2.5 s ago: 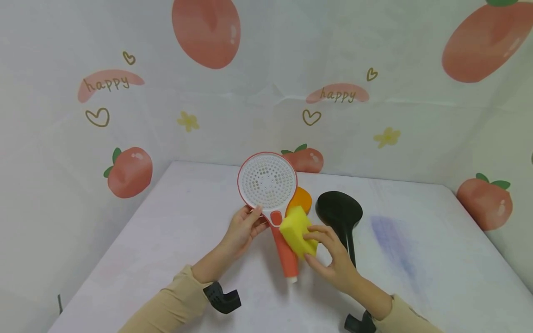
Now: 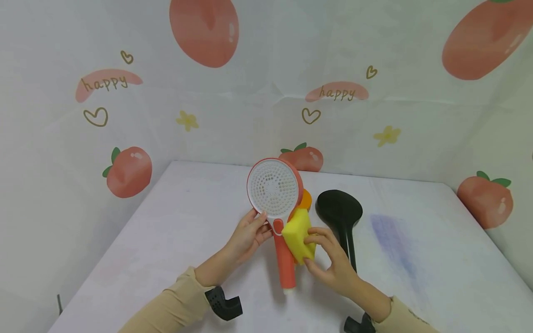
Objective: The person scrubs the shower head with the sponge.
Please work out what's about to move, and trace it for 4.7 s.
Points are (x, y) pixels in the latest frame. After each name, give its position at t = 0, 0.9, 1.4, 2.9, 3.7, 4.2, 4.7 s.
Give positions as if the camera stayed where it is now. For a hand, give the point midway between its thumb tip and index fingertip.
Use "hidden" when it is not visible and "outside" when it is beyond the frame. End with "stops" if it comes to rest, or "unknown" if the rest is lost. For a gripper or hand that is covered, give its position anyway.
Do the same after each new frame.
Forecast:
yellow sponge: (298, 236) (296, 238) (292, 241) (290, 250) (298, 227) (287, 272) (302, 221)
left hand: (266, 209) (273, 210) (280, 216) (273, 214) (274, 213) (268, 208) (273, 212)
right hand: (304, 254) (302, 258) (299, 260) (293, 270) (299, 248) (293, 286) (304, 243)

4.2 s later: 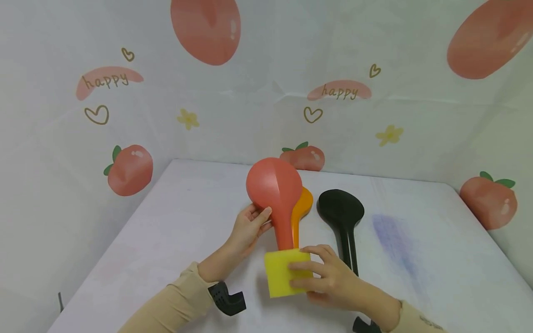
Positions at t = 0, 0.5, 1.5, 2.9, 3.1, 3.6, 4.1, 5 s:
red shower head: (280, 203) (283, 205) (283, 205) (276, 200) (281, 202) (276, 195) (271, 191) (257, 186)
yellow sponge: (288, 272) (303, 221) (304, 224) (299, 247) (303, 232) (301, 246) (304, 251) (306, 247)
left hand: (269, 207) (274, 211) (271, 209) (264, 204) (268, 207) (263, 200) (258, 194) (245, 189)
right hand: (294, 286) (305, 243) (307, 247) (303, 267) (304, 248) (305, 259) (306, 260) (308, 263)

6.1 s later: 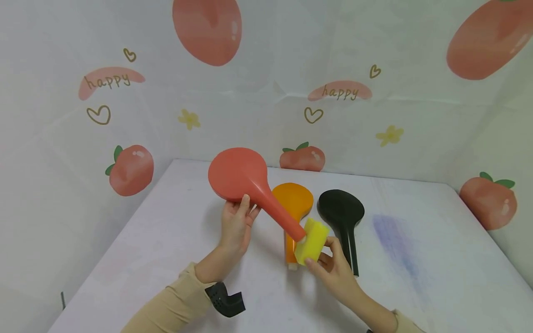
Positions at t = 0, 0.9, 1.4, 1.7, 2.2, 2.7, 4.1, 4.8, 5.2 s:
red shower head: (254, 188) (258, 197) (250, 207) (248, 208) stops
yellow sponge: (311, 241) (323, 227) (335, 224) (337, 225) (336, 226) (337, 226) (335, 228) (334, 228) (332, 218)
left hand: (243, 190) (246, 199) (239, 205) (238, 205) (236, 205) (230, 205) (290, 234) (293, 241) (296, 245)
right hand: (309, 253) (328, 233) (340, 230) (342, 231) (342, 231) (341, 232) (339, 233) (338, 233) (336, 229)

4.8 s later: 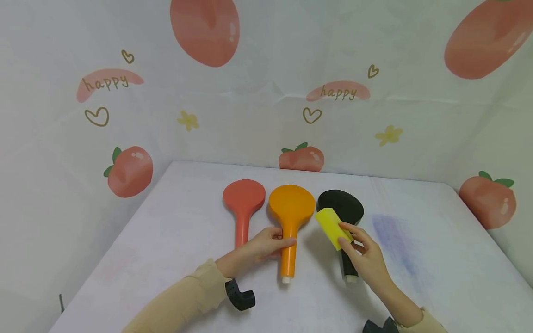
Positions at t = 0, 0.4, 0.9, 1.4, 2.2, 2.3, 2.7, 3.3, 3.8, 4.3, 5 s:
yellow sponge: (333, 228) (330, 218) (311, 216) (310, 217) (306, 220) (308, 219) (331, 203) (317, 211) (321, 208) stops
orange shower head: (291, 218) (294, 215) (293, 225) (292, 229) (292, 234) (291, 232) (297, 223) (298, 226) stops
left hand: (292, 242) (295, 245) (298, 253) (298, 255) (298, 255) (298, 256) (298, 259) stops
right hand: (337, 233) (335, 229) (313, 236) (312, 237) (312, 239) (313, 238) (331, 220) (320, 229) (322, 228) stops

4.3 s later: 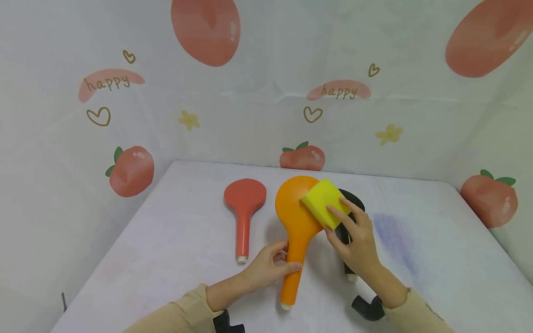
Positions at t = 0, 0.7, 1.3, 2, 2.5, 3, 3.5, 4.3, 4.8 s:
yellow sponge: (326, 203) (322, 203) (336, 198) (332, 196) (326, 196) (340, 186) (340, 181) (329, 181) (308, 199)
orange shower head: (300, 225) (302, 225) (302, 225) (304, 227) (305, 226) (306, 227) (308, 228) (311, 230) (306, 230)
right hand: (326, 221) (323, 223) (336, 212) (332, 211) (328, 212) (342, 198) (340, 192) (326, 197) (311, 217)

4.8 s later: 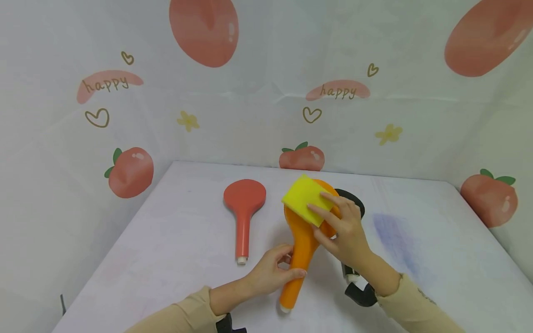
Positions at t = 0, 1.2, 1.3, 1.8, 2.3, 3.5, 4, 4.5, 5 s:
yellow sponge: (307, 200) (293, 227) (295, 229) (316, 219) (327, 210) (318, 211) (330, 195) (328, 197) (328, 200)
orange shower head: (306, 230) (309, 207) (309, 207) (290, 217) (296, 223) (296, 225) (299, 222) (298, 220) (296, 214)
left hand: (303, 266) (303, 259) (302, 257) (295, 249) (296, 248) (296, 249) (298, 253) (298, 252) (294, 245)
right hand: (310, 218) (295, 245) (296, 247) (317, 238) (326, 228) (321, 231) (331, 215) stops

